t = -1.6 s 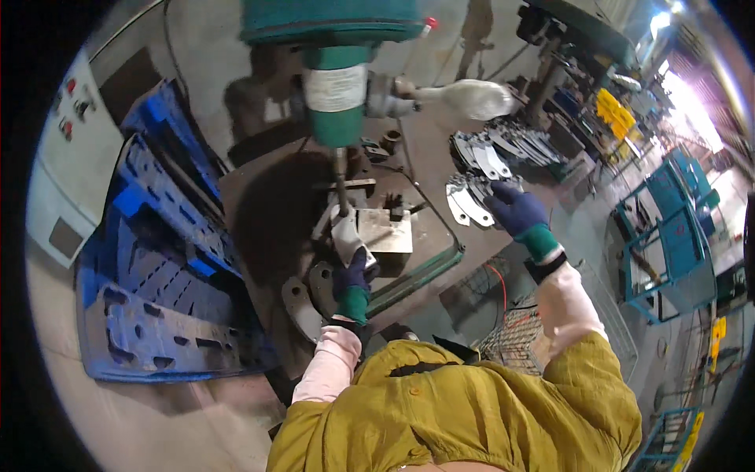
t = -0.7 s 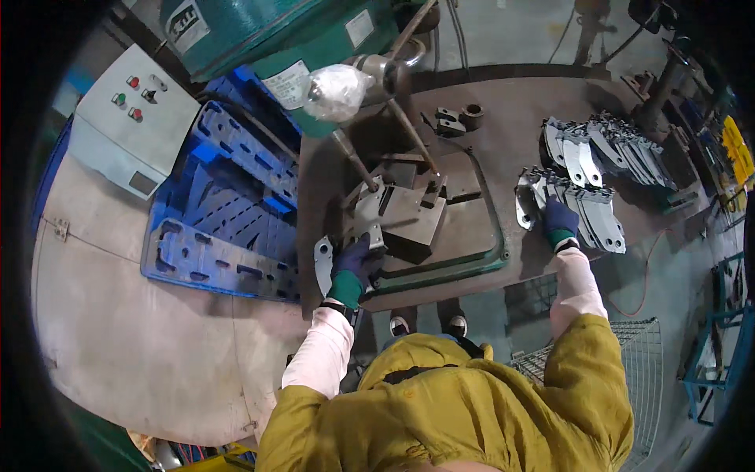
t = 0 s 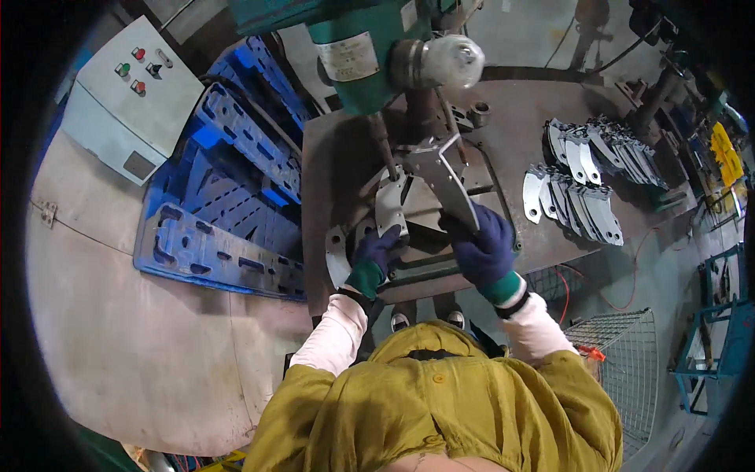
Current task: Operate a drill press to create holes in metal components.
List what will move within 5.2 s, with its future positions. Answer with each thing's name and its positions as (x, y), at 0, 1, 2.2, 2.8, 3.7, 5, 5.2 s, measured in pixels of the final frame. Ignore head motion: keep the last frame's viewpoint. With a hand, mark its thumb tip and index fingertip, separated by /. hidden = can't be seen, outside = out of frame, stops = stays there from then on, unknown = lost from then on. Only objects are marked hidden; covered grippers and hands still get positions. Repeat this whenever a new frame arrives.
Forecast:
drill press feed handle with plastic-wrapped grip: (446, 61) (446, 61) (446, 61) (446, 61) (457, 126) (458, 119) (453, 120)
curved metal plate with holes: (444, 181) hidden (483, 217) stops
left hand: (395, 230)/(401, 229) (331, 210)/(336, 200) (343, 32)/(348, 10) (336, 167)/(339, 159) (401, 219)/(408, 227) (412, 234)/(400, 237) (403, 246)/(396, 236)
right hand: (453, 225)/(451, 212) (504, 221)/(513, 203) (549, 362)/(554, 358) (551, 102)/(478, 121) (461, 97)/(419, 106) (444, 151)/(446, 139) (440, 148)/(442, 133)

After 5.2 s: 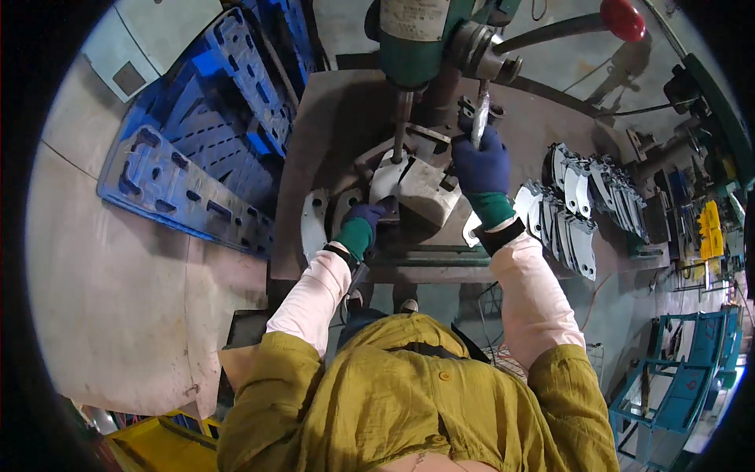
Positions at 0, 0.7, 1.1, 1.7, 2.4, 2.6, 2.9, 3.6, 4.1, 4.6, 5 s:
drill press feed handle with plastic-wrapped grip: (481, 116) (492, 109) (506, 91) (487, 100) (553, 62) (557, 67) (547, 62) (547, 62) (547, 62) (547, 64) (561, 80)
curved metal plate with holes: (386, 182) (390, 183) (385, 184) (385, 183) (385, 189) (378, 213) (307, 229) stops
curved metal plate with holes: (471, 227) (471, 227) (471, 227) (471, 227) (471, 227) (471, 227) (471, 227) (488, 210) (467, 239) (381, 200) (387, 183)
left hand: (384, 224)/(378, 212) (394, 200)/(393, 208) (397, 196)/(394, 209) (388, 195)/(384, 208) (381, 198)/(389, 207) (367, 231)/(372, 229) (313, 258)/(299, 255) (319, 247)/(282, 248) (416, 261)/(408, 226) (380, 226)/(378, 222) (390, 196)/(388, 203)
right hand: (459, 138)/(465, 124) (474, 127)/(481, 111) (495, 99)/(506, 86) (468, 116)/(472, 109) (557, 25)/(488, 22) (571, 39)/(499, 31) (531, 98)/(479, 103) (456, 253)/(470, 221) (484, 232)/(481, 212) (556, 70)/(500, 64) (546, 39)/(486, 36)

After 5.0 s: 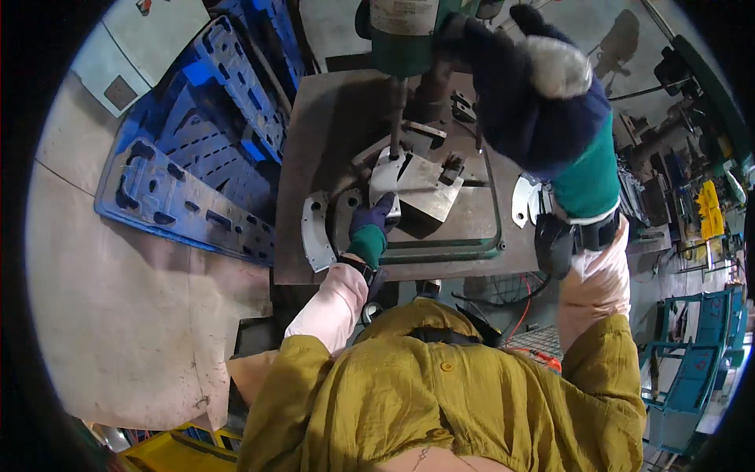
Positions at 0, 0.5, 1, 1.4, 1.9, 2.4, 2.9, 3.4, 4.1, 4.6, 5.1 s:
drill press feed handle with plastic-wrapped grip: (552, 65) (470, 107) (480, 104) (485, 101) (488, 75) (481, 72) (477, 108) (544, 51) (540, 47) (470, 47) (470, 47)
curved metal plate with holes: (385, 182) (379, 182) (384, 180) (386, 182) (384, 181) (382, 181) (383, 181) (388, 189) (346, 228) (339, 227) (344, 218)
curved metal plate with holes: (520, 201) (520, 201) (520, 201) (520, 201) (520, 201) (520, 201) (520, 201) (520, 201) (520, 201) (521, 196) (510, 234)
left hand: (388, 194)/(387, 201) (382, 200)/(380, 211) (389, 196)/(375, 207) (392, 196)/(384, 204) (391, 195)/(387, 207) (384, 195)/(381, 213) (385, 195)/(383, 203) (390, 219)/(394, 218) (362, 268)/(354, 261) (338, 246)/(343, 245) (344, 266)/(347, 262)
right hand: (535, 25)/(475, 26) (441, 137)/(436, 128) (465, 113)/(469, 101) (468, 109)/(475, 97) (476, 89)/(482, 71) (470, 94)/(475, 74) (452, 154)/(431, 150) (520, 36)/(477, 38) (542, 55)/(486, 60) (518, 214)/(531, 206) (507, 278)/(515, 250)

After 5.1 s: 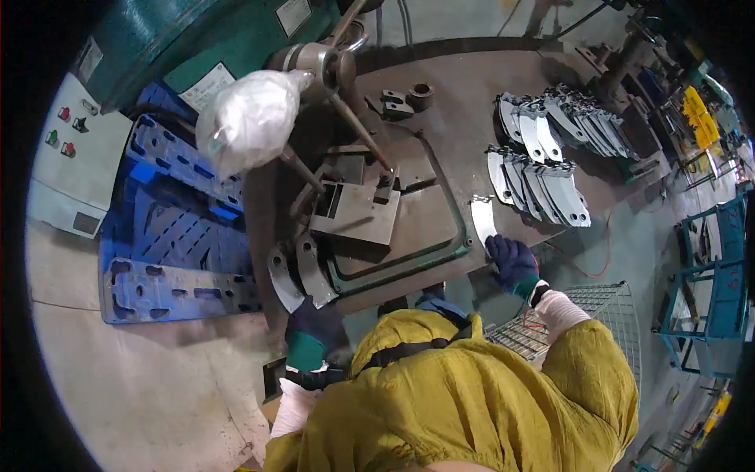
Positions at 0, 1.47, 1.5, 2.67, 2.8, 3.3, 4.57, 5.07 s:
drill press feed handle with plastic-wrapped grip: (260, 112) (300, 75) (301, 77) (385, 115) (388, 112) (392, 106) (395, 83) (377, 135)
curved metal plate with holes: (484, 222) (331, 213) (333, 213) (335, 211) (337, 210) (335, 213) stops
left hand: (318, 306)/(323, 300) (337, 243)/(344, 240) (337, 239)/(345, 238) (340, 230)/(343, 235) (344, 229)/(345, 239) (340, 230)/(344, 233) (343, 221)/(346, 236) (335, 226)/(344, 231)
right hand: (490, 269)/(491, 239) (311, 7)/(243, 80) (297, 8)/(238, 74) (355, 167)/(354, 155) (367, 151)/(368, 138) (374, 132)/(371, 117) (387, 107)/(385, 101) (307, 186)/(288, 169)

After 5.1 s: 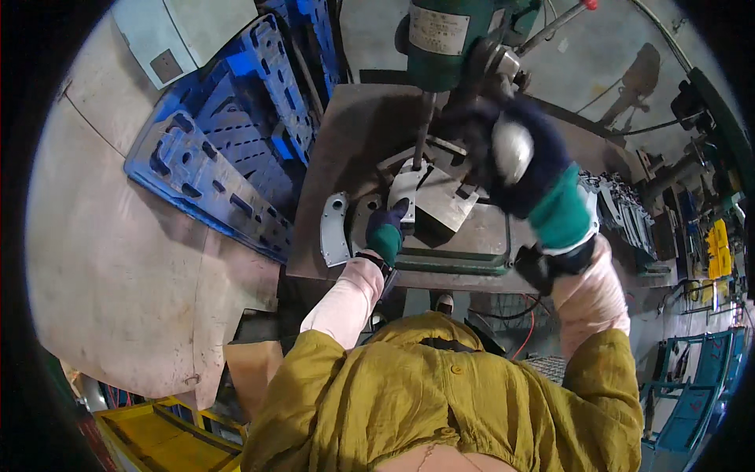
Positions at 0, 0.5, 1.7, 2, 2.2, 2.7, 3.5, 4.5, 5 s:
drill press feed handle with plastic-wrapped grip: (510, 136) (547, 65) (347, 52) (347, 52) (347, 52) (347, 52) (538, 68) (492, 142) (493, 130)
curved metal plate with holes: (405, 191) (399, 205) (354, 227) (357, 231) (360, 228) (364, 219) stops
curved metal plate with holes: hidden hidden (594, 259) (589, 258) (590, 265) (470, 245) (410, 192) (403, 187) (401, 191)
left hand: (404, 200)/(406, 210) (398, 235)/(398, 232) (346, 250)/(356, 258) (349, 254)/(361, 261) (354, 259)/(364, 267) (440, 261)/(444, 251) (401, 216)/(397, 207) (406, 208)/(405, 211) (404, 212)/(391, 220)
right hand: (490, 132)/(478, 114) (548, 74)/(506, 72) (573, 278)/(591, 264) (584, 278)/(588, 267) (598, 265)/(601, 255) (511, 245)/(499, 225) (560, 43)/(494, 36) (483, 146)/(460, 132) (471, 152)/(470, 143)

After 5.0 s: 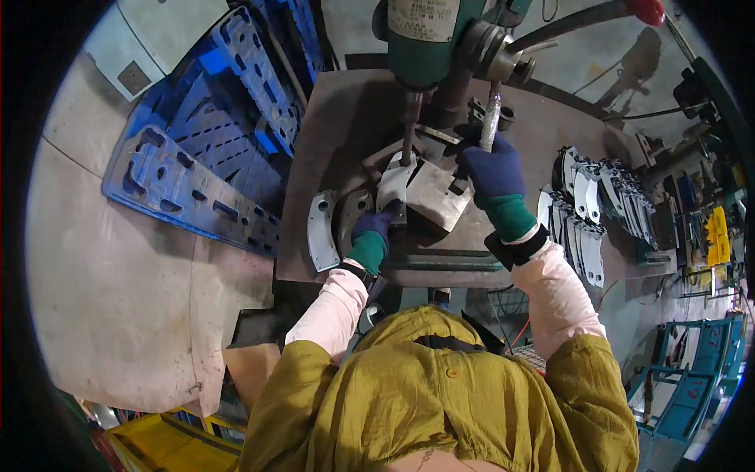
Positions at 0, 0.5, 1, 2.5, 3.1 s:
drill press feed handle with plastic-wrapped grip: (491, 120) (502, 115) (519, 108) (565, 61) (569, 65)
curved metal plate with holes: (393, 186) (397, 185) (399, 183) (358, 222) (357, 229)
left hand: (397, 208)/(384, 215) (393, 206)/(389, 213) (398, 202)/(399, 212) (343, 248)/(342, 243) (325, 242)/(298, 253)
right hand: (467, 147)/(467, 137) (479, 130)/(484, 115) (501, 106)/(510, 103) (548, 51)/(505, 31) (416, 245)/(398, 234)

